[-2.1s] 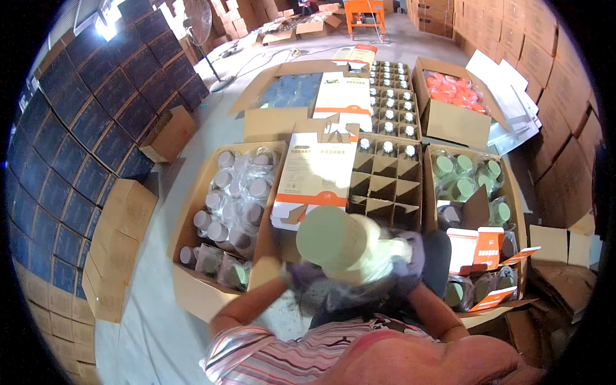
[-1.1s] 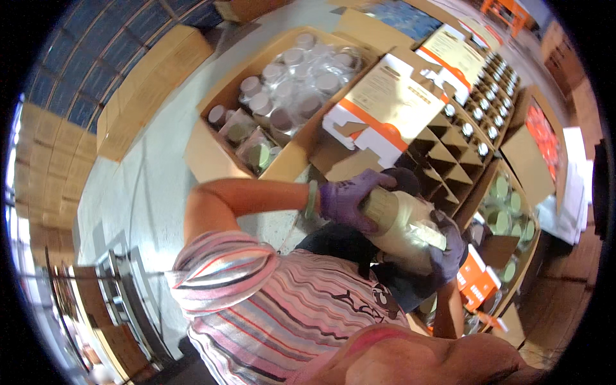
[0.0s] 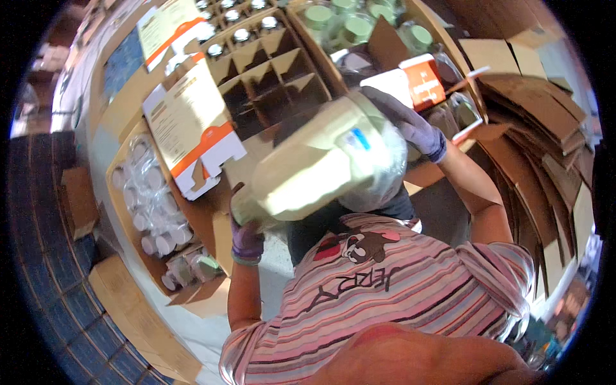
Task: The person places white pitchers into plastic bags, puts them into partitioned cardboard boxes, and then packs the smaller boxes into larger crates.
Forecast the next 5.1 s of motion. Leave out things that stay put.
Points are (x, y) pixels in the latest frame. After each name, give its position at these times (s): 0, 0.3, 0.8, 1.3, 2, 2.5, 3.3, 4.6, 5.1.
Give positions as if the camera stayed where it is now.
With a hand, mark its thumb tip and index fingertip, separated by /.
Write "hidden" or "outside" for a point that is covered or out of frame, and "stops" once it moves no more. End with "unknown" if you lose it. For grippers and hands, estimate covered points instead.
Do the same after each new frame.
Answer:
pale green pitcher: (313, 168) (253, 143) (231, 175) (338, 163) (317, 151) (292, 211) (363, 196) stops
round green pitcher base cap: (380, 125) (293, 87) (255, 116) (399, 147) (398, 157) (368, 266) (357, 203) (307, 87) (312, 98)
clear plastic bag: (377, 168) (344, 163) (326, 181) hidden hidden hidden hidden hidden hidden
left hand: (255, 223)/(243, 193) (209, 214)/(215, 195) (207, 252)/(206, 234) (293, 221)/(266, 178) (279, 172)/(269, 141) (305, 186)/(320, 175) (305, 173)/(316, 140) (233, 57)/(216, 51) (228, 51)/(212, 45)
right hand: (405, 130)/(367, 91) (369, 112)/(362, 101) (348, 225)/(346, 216) (399, 161)/(381, 104) (380, 180)/(395, 98) (374, 268)/(350, 284) (361, 210)/(332, 140) (310, 116)/(295, 79) (316, 129)/(299, 91)

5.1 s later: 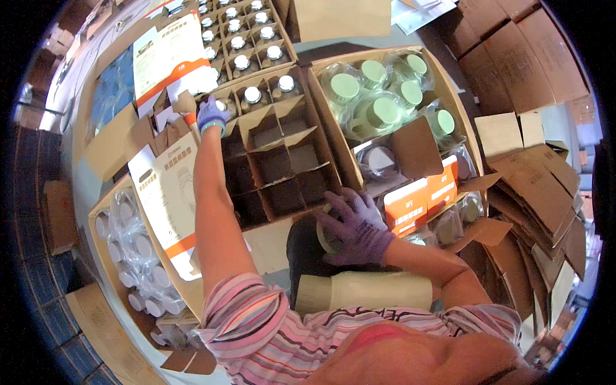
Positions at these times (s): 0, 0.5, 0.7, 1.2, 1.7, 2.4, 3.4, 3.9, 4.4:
pale green pitcher: (368, 293) (368, 293) (368, 293) (353, 295) (327, 289) (336, 286) (273, 285) (301, 281) (297, 275)
round green pitcher base cap: (334, 229) (335, 273) (355, 316) (355, 316) (355, 316) (355, 316) (328, 277) (362, 382) (373, 363)
silver glass flask liner: (221, 108) (225, 103) (240, 198) (400, 339) (437, 314) hidden (290, 301) hidden hidden
left hand: (230, 110)/(213, 98) (144, 149)/(162, 151) (178, 245)/(195, 256) (315, 351)/(314, 315) (297, 351)/(288, 325) (292, 337)/(273, 299) (228, 325)/(244, 313) (250, 321)/(259, 301) (232, 317)/(248, 299)
right hand: (331, 256)/(318, 212) (336, 292)/(312, 257) (349, 300)/(348, 253) (448, 300)/(430, 250) (451, 296)/(466, 256) (394, 317)/(388, 292) (347, 267)/(307, 259) (370, 353)/(341, 347) (368, 344)/(358, 318)

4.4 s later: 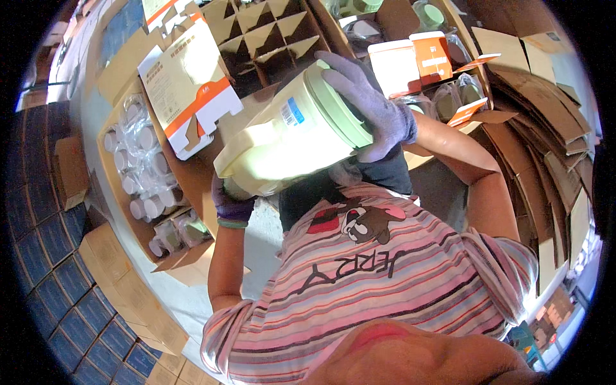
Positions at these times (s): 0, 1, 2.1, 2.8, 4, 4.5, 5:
pale green pitcher: (289, 135) (291, 113) (298, 84) (293, 119) (214, 125) (201, 135) (219, 137)
round green pitcher base cap: (342, 104) (389, 95) (399, 74) (367, 105) (211, 71) (195, 81) (235, 86)
clear plastic bag: (345, 174) (345, 174) (345, 174) (345, 174) (345, 177) (355, 79) (293, 17)
left hand: (216, 170)/(235, 153) (189, 124)/(227, 111) (223, 120)/(193, 91) (220, 143)/(242, 122) (185, 202)/(195, 171) (193, 204)/(198, 183) (235, 190)/(187, 199)
right hand: (355, 160)/(323, 73) (387, 152)/(374, 48) (372, 69)/(357, 50) (370, 113)/(365, 94) (338, 160)/(338, 148) (399, 45)/(390, 42) (359, 101)/(350, 92)

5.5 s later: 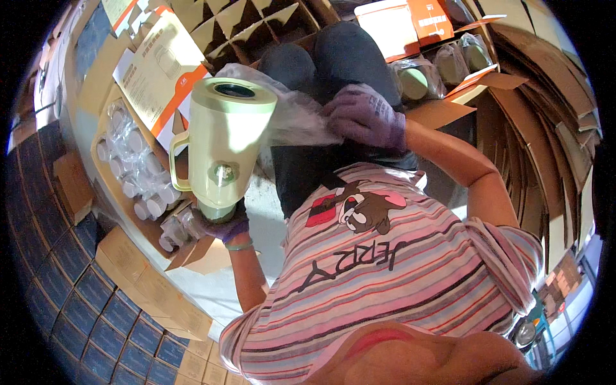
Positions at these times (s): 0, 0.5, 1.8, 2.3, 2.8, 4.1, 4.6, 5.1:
pale green pitcher: (225, 146) (230, 138) (266, 168) (250, 145) (256, 139) (321, 138) (320, 127) (320, 127)
round green pitcher base cap: (235, 93) (227, 84) (300, 124) (276, 86) (297, 78) hidden hidden hidden
clear plastic bag: (289, 114) (283, 80) (242, 74) (252, 51) (262, 42) (293, 167) (273, 171) (273, 171)
orange and white product box: (164, 72) (164, 72) (164, 72) (164, 72) (164, 72) (152, 90) (143, 102) (152, 11)
left hand: (194, 209)/(200, 189) (209, 204)/(205, 185) (205, 234)/(209, 212) (214, 220)/(192, 214) (212, 223)/(190, 208) (236, 78)/(210, 58) (179, 118)/(177, 97) unknown
right hand: (341, 130)/(335, 120) (313, 77)/(309, 66) (303, 69)/(289, 67) (331, 112)/(316, 92) (335, 54)/(334, 55) (389, 226)/(376, 218) (356, 79)/(325, 66) outside

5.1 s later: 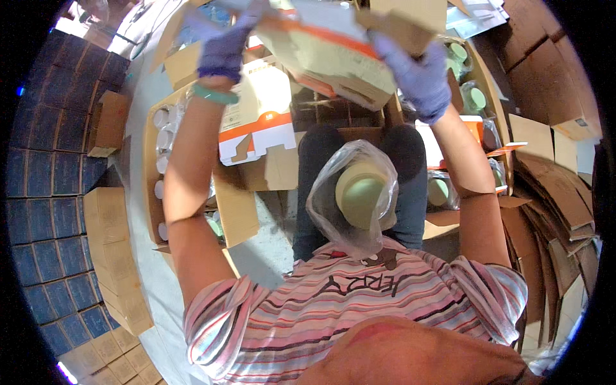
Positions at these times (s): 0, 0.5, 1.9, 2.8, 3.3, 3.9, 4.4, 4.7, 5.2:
pale green pitcher: (366, 195) (366, 195) (366, 195) (366, 195) (366, 195) (366, 195) (365, 198) (374, 160) (392, 52)
clear plastic bag: (348, 199) (348, 199) (348, 199) (348, 199) (348, 199) (348, 199) (343, 205) (358, 169) (456, 77)
orange and white product box: (322, 53) (340, 59) (327, 87) (307, 69) (358, 53) (334, 73) (349, 90) (344, 75) (379, 116)
left hand: (263, 14)/outside (330, 51)/(307, 5) (319, 115)/(323, 78) (270, 68)/(276, 64) (289, 75)/(270, 48) (348, 100)/(333, 63) (354, 103)/(364, 79) (347, 100)/(357, 80) (362, 130)/(374, 105)
right hand: (370, 53)/(369, 33) (365, 68)/(372, 35) (333, 69)/(336, 45) (390, 34)/(384, 21) (365, 56)/(384, 48) (365, 98)/(361, 73) (391, 247)/(391, 217) (393, 204)/(397, 183) (432, 20)/(432, 22)

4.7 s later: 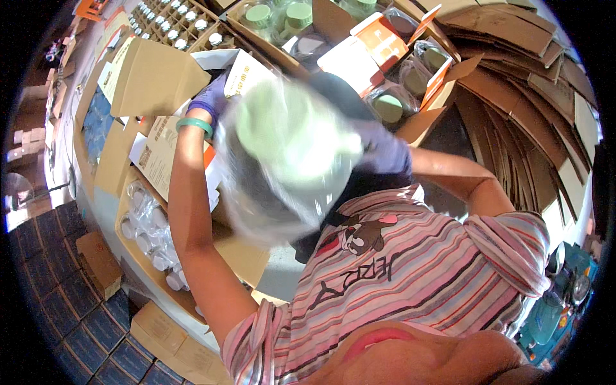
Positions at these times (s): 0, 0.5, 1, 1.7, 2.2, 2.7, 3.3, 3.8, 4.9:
pale green pitcher: (294, 142) (225, 35) (198, 66) (221, 84) (135, 157) hidden hidden hidden (206, 295)
clear plastic bag: (284, 164) (240, 41) (185, 76) (210, 92) (126, 162) hidden hidden hidden (203, 297)
orange and white product box: (226, 77) (278, 90) (260, 105) (260, 86) (152, 144) (135, 197) (167, 196) (139, 224) (209, 292)
bagged white pitcher with mauve lid: (201, 305) (201, 305) (201, 305) (201, 305) (201, 305) (201, 305) (224, 289) (198, 308) (245, 359)
left hand: (241, 99)/(238, 73) (271, 117)/(263, 87) (260, 107)/(256, 96) (230, 88)/(234, 87) (200, 117)/(197, 111) (185, 314)/(184, 315) (215, 265)/(214, 265) (170, 325)/(170, 324) outside
right hand: (346, 165)/(335, 142) outside (239, 80)/(245, 61) (296, 82)/(268, 62) (165, 101)/(164, 112) (144, 175)/(137, 176) (154, 177)/(149, 174) (144, 230)/(142, 228) (204, 286)/(195, 283)

